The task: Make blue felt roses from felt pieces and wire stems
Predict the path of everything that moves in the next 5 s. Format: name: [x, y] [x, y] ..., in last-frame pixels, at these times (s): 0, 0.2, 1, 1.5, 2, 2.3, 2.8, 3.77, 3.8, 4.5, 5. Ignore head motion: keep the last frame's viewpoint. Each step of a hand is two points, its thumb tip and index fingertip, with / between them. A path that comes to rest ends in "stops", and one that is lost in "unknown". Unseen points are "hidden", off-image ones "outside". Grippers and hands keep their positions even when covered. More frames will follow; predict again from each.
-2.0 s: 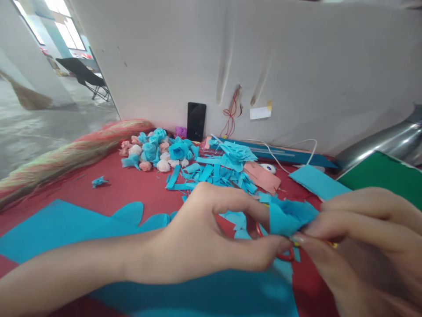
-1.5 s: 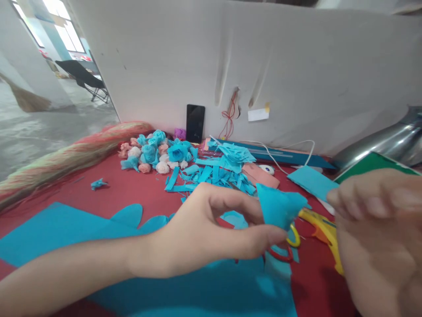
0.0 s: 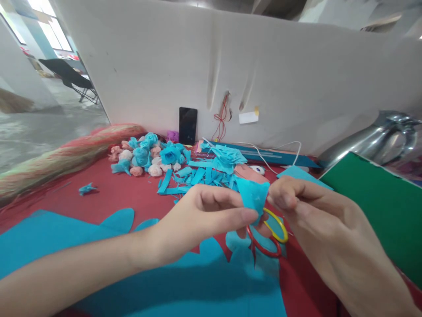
blue felt rose on wire stem: [253, 195] [252, 196] [239, 181] [231, 169] [224, 162] [228, 166] [239, 181] [232, 171] [231, 170] [218, 151] [222, 154]
left hand: [260, 216]/[246, 235] [259, 214]/[243, 234] [245, 195]/[240, 212] [237, 182]/[232, 201] [229, 172]/[215, 195] [234, 177]/[221, 198] [244, 193]/[237, 209] [233, 176]/[244, 193] [232, 175]/[242, 190] [218, 159]/[234, 167] [221, 160]/[239, 168]
right hand: [285, 202]/[288, 214] [273, 198]/[286, 210] [257, 186]/[249, 185] [249, 290]/[220, 251] [238, 234]/[236, 237] [247, 216]/[244, 208] [265, 188]/[259, 184] [247, 216]/[242, 205] [248, 214]/[243, 205] [255, 205]/[250, 177] [233, 231]/[224, 213]

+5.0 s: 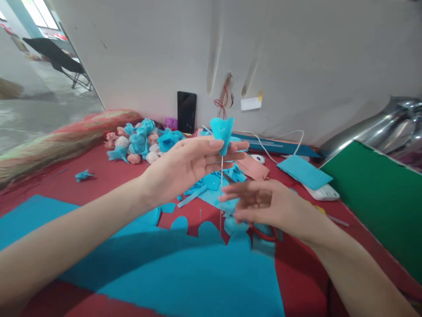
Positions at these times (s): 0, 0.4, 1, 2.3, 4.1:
blue felt rose on wire stem: [222, 132] [223, 134] [236, 148] [288, 140] [329, 147]
left hand: [221, 139]/[241, 147] [222, 141]/[245, 150] [236, 161]/[234, 172] [259, 221]/[262, 241] [251, 205]/[254, 210]
right hand: [232, 214]/[223, 197] [242, 195]/[250, 202] [284, 155]/[266, 150] [298, 164]/[325, 207] [280, 176]/[270, 224]

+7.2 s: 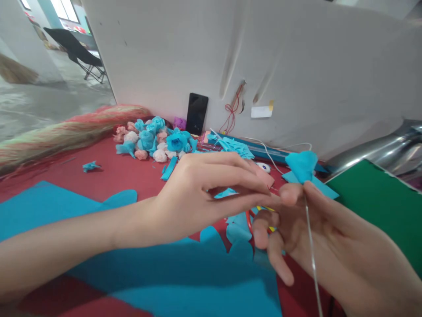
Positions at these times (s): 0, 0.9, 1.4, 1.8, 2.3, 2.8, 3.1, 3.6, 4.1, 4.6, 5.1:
blue felt rose on wire stem: [302, 166] [315, 171] [351, 158] [394, 151] [397, 151] [391, 153] [361, 153] [363, 155] [361, 155] [357, 155] [341, 156]
left hand: [266, 201]/[268, 203] [285, 209]/[286, 227] [268, 188]/[256, 211] [261, 189]/[283, 190] [265, 197]/[275, 199] [275, 207]/[268, 223] [267, 223]/[271, 231] [260, 224]/[240, 226] [264, 249]/[241, 237] [257, 191]/[243, 213] [238, 205]/[218, 207]
right hand: [306, 179]/[284, 207] [290, 188]/[260, 177] [326, 172]/[291, 162] [366, 160]/[331, 157] [363, 159]/[328, 155] [359, 158]/[327, 156] [326, 174]/[300, 183] [321, 190]/[304, 220] [313, 189]/[299, 215] [327, 180]/[292, 203] [313, 177]/[290, 204]

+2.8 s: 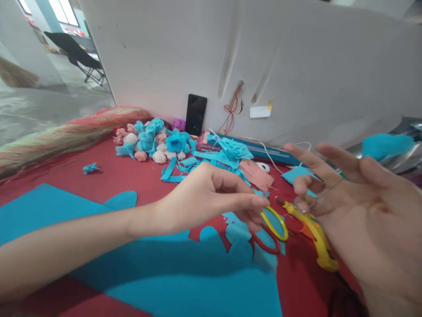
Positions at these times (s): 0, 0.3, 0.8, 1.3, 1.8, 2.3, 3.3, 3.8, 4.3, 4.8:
blue felt rose on wire stem: [384, 147] [354, 148] [356, 150] [354, 150] [350, 150] [334, 151] [325, 157] [287, 176] [319, 164] [306, 150]
left hand: [270, 203]/[263, 220] [263, 220]/[267, 228] [256, 222]/[237, 224] [261, 246]/[238, 235] [253, 188]/[239, 210] [236, 204]/[216, 206] [251, 201]/[269, 188] [244, 200]/[263, 183] [227, 214]/[257, 142] [230, 172]/[251, 171]
right hand: [353, 154]/[321, 152] [321, 171]/[294, 179] [316, 186]/[299, 216] [308, 185]/[294, 211] [321, 176]/[287, 200] [308, 174]/[286, 200] [295, 182]/[277, 209] [274, 190]/[271, 212] [280, 193]/[271, 222] [288, 173]/[284, 195]

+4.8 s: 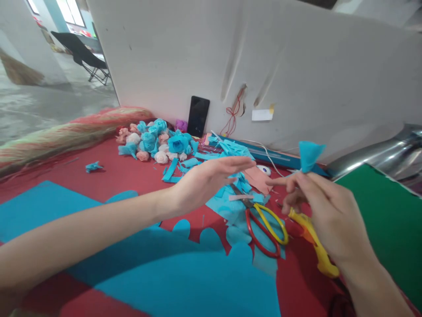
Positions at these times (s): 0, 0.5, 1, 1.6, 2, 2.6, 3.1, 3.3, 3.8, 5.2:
blue felt rose on wire stem: [310, 155] [271, 166] [262, 173] [250, 189] [244, 219] [254, 231] [264, 227] [266, 239] [290, 316] [363, 316]
left hand: [234, 175]/[255, 174] [217, 182]/[241, 190] [210, 187]/[230, 192] [208, 239]/[213, 233] [208, 238]/[217, 235] [210, 245]/[216, 241] [210, 244]/[219, 241] [212, 243]/[214, 243] [211, 240]/[216, 244] [217, 209]/[217, 210]
right hand: [291, 177]/[287, 199] [255, 186]/[242, 194] [249, 188]/[240, 203] [255, 211]/[256, 233] [248, 233]/[252, 259] [260, 249]/[252, 263] [267, 246]/[258, 258] [270, 257]/[258, 260] [283, 299]/[257, 283] [279, 266]/[258, 259]

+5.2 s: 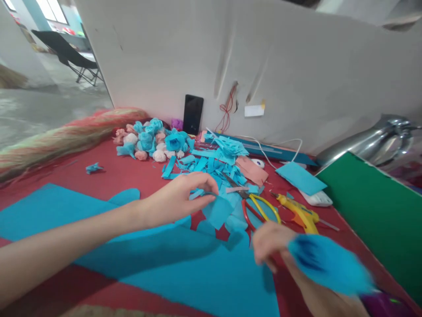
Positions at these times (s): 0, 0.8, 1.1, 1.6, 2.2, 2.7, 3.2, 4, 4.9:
blue felt rose on wire stem: [326, 262] [307, 195] [292, 205] [274, 199] [270, 183] [265, 184] [268, 187] [282, 185] [284, 192]
round blue felt petal: [217, 210] [266, 172] [268, 179] [257, 184] [252, 174] [251, 176] [253, 179] [266, 176] [271, 187]
left hand: [214, 196]/[214, 198] [263, 183]/[259, 194] [267, 187]/[255, 224] [253, 206]/[259, 237] [262, 198]/[257, 213] [261, 196]/[255, 211] [270, 205]/[264, 215] [253, 176]/[274, 198] [253, 213]/[267, 214]
right hand: [265, 235]/[250, 234] [272, 207]/[255, 226] [261, 214]/[233, 230] [249, 212]/[243, 247] [248, 203]/[231, 229] [250, 205]/[243, 215] [252, 207]/[244, 227] [270, 206]/[261, 213] [276, 211]/[246, 228]

